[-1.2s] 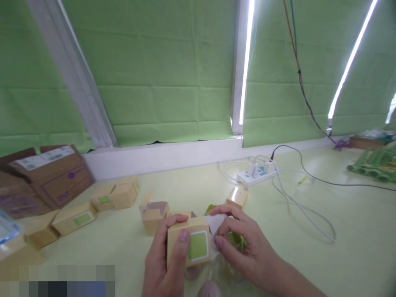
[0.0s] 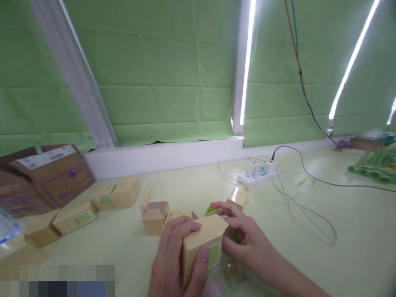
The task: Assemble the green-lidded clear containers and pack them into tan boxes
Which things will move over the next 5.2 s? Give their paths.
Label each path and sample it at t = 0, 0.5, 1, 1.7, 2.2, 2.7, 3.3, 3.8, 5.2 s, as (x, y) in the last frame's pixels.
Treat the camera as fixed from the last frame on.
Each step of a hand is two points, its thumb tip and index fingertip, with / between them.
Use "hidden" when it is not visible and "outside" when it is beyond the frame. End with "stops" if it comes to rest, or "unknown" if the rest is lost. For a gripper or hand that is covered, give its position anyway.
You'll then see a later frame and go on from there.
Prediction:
tan box with green label: (203, 246) (173, 229) (172, 215) (244, 191) (259, 208) (256, 205) stops
green lid: (213, 211) (241, 213) (243, 222) (262, 201) (278, 210) (292, 197) (217, 236) (214, 231) (214, 225)
clear container: hidden (234, 220) (241, 233) hidden hidden (284, 204) (211, 250) (204, 240) (192, 250)
yellow loop: hidden (244, 202) (243, 210) (264, 207) (277, 205) (296, 185) (217, 221) hidden hidden
left hand: (198, 246)/(201, 231) (165, 216)/(171, 214) (164, 211)/(171, 201) (187, 223)/(191, 213) (184, 224)/(188, 218) (181, 226)/(184, 222) (214, 261)/(216, 225) (203, 249)/(210, 222) (208, 245)/(203, 225)
right hand: (215, 238)/(208, 243) (247, 198)/(238, 203) (243, 201)/(241, 210) (242, 200)/(247, 192) (263, 217)/(262, 204) (291, 182)/(279, 182) (219, 229)/(209, 217) (216, 222)/(215, 227) (222, 220)/(217, 224)

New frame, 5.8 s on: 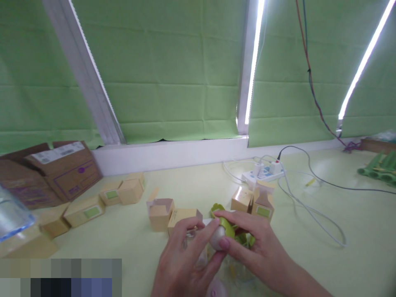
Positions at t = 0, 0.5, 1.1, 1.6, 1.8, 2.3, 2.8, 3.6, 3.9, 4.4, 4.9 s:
green lid: (227, 229) (220, 238) (222, 228) (220, 228) (220, 228) (223, 232) (217, 233) (219, 236) (222, 233) (224, 225) (220, 237)
clear container: (197, 252) (198, 259) (198, 258) (198, 257) (199, 259) hidden hidden (195, 256) (194, 257) (181, 239) (188, 245)
white round insert: (218, 238) (227, 254) (226, 243) (216, 237) (217, 239) (217, 237) (214, 242) (206, 237) (205, 235) (194, 229) (192, 236)
yellow loop: hidden hidden hidden hidden hidden hidden hidden hidden hidden (227, 224) (221, 237)
left hand: (215, 245)/(217, 224) (211, 244)/(218, 232) (219, 251)/(223, 232) (213, 245)/(213, 229) (211, 246)/(212, 230) (219, 245)/(217, 224) (214, 247)/(217, 233) (208, 242)/(213, 220) (205, 240)/(211, 223) (195, 226)/(202, 218) (205, 228)/(206, 236)
right hand: (218, 239)/(212, 219) (220, 234)/(210, 230) (223, 222)/(215, 229) (223, 230)/(210, 220) (223, 231)/(208, 222) (221, 231)/(211, 219) (222, 238)/(209, 225) (218, 259)/(211, 226) (222, 251)/(215, 221) (230, 240)/(221, 210) (227, 249)/(215, 217)

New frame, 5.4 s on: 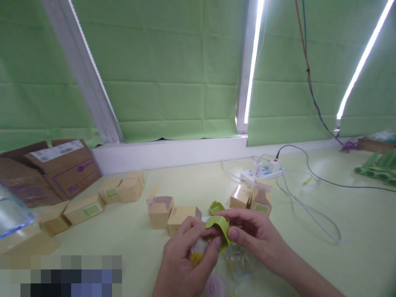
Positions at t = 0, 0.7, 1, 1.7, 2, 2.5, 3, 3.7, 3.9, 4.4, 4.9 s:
green lid: (218, 230) (215, 229) (214, 235) (212, 233) (214, 235) (216, 234) (217, 233) (245, 203) (246, 207) (257, 217) (262, 219)
clear container: (197, 252) (193, 247) (194, 249) (193, 246) (195, 248) (196, 248) (197, 252) (187, 244) (183, 242) (184, 244) (191, 248)
white round insert: (199, 247) (194, 243) (194, 245) (194, 243) (196, 245) (198, 245) (197, 249) (188, 241) (184, 238) (185, 241) (192, 245)
yellow loop: hidden hidden hidden (222, 230) (225, 232) (225, 230) (217, 227) (205, 223) (200, 218) (201, 220) (207, 227)
left hand: (216, 240)/(225, 241) (212, 236)/(215, 237) (213, 239)/(217, 234) (209, 242)/(214, 241) (211, 243)/(218, 241) (212, 244)/(218, 242) (213, 242)/(215, 244) (204, 231)/(201, 235) (199, 229)/(196, 232) (199, 230)/(197, 231) (203, 236)/(203, 239)
right hand: (225, 234)/(214, 220) (219, 226)/(219, 226) (218, 236)/(217, 229) (215, 254)/(213, 225) (215, 259)/(207, 222) (217, 260)/(209, 224) (219, 251)/(211, 221) (244, 206)/(238, 192) (243, 215)/(238, 200) (253, 220)/(267, 222) (260, 223)/(271, 227)

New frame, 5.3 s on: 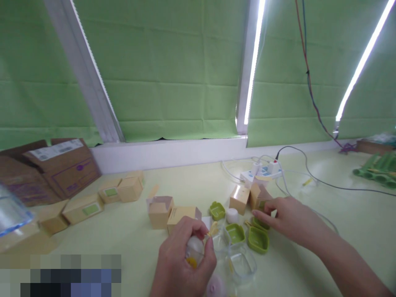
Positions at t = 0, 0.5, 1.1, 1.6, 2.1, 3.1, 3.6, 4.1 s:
clear container: (194, 252) (203, 258) (206, 256) (211, 254) (212, 251) (212, 238) (211, 239) (200, 239)
white round insert: (194, 247) (203, 251) (206, 248) (213, 246) (216, 244) (222, 241) (228, 237) (261, 200)
yellow loop: (212, 230) (219, 236) (224, 234) hidden hidden hidden hidden hidden
left hand: (206, 238)/(207, 241) (211, 248)/(215, 251) (218, 251)/(215, 232) (215, 256)/(216, 224) (222, 253)/(220, 232) (221, 259)/(221, 231) (218, 252)/(212, 230) (204, 235)/(210, 225)
right hand: (256, 210)/(270, 223) (226, 241)/(222, 235) (226, 234)/(235, 235) (224, 222)/(221, 222) (221, 225)/(220, 248) (224, 228)/(233, 250) (227, 227)/(235, 238) (259, 199)/(265, 211)

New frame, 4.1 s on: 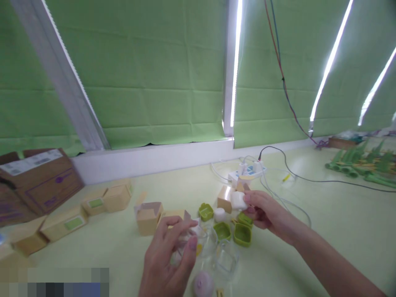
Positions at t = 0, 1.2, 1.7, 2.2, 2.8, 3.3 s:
white round insert: (239, 200) (252, 255) (246, 254) (242, 252) stops
glossy closed tan box: (225, 198) (225, 198) (225, 198) (225, 198) (222, 203) (190, 220)
right hand: (241, 199)/(248, 210) (258, 266)/(255, 258) (257, 259)/(251, 265) unknown

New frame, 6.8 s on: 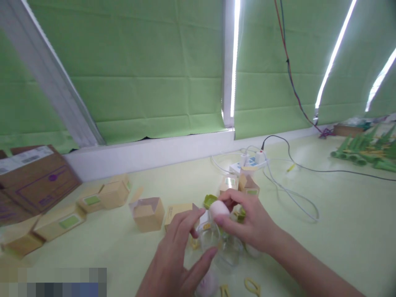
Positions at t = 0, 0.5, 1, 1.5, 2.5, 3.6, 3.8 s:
yellow loop: (252, 286) (252, 286) (240, 244) (232, 214) (203, 224) hidden hidden
pink round insert: (219, 212) (194, 235) (198, 253) (193, 257) (193, 259) (193, 259) hidden
green lid: (223, 227) (223, 227) (223, 227) (223, 227) (200, 230) (196, 225) (207, 227)
left hand: (205, 243)/(206, 216) (194, 242)/(201, 226) (200, 260)/(208, 247) (189, 262)/(197, 260) (200, 244)/(201, 217) (192, 235)/(195, 211) (199, 238)/(203, 215)
right hand: (215, 220)/(217, 213) (231, 237)/(243, 250) (272, 296)/outside (233, 211)/(238, 221) (205, 224)/(205, 230) (205, 229)/(194, 230) (207, 228)/(200, 228)

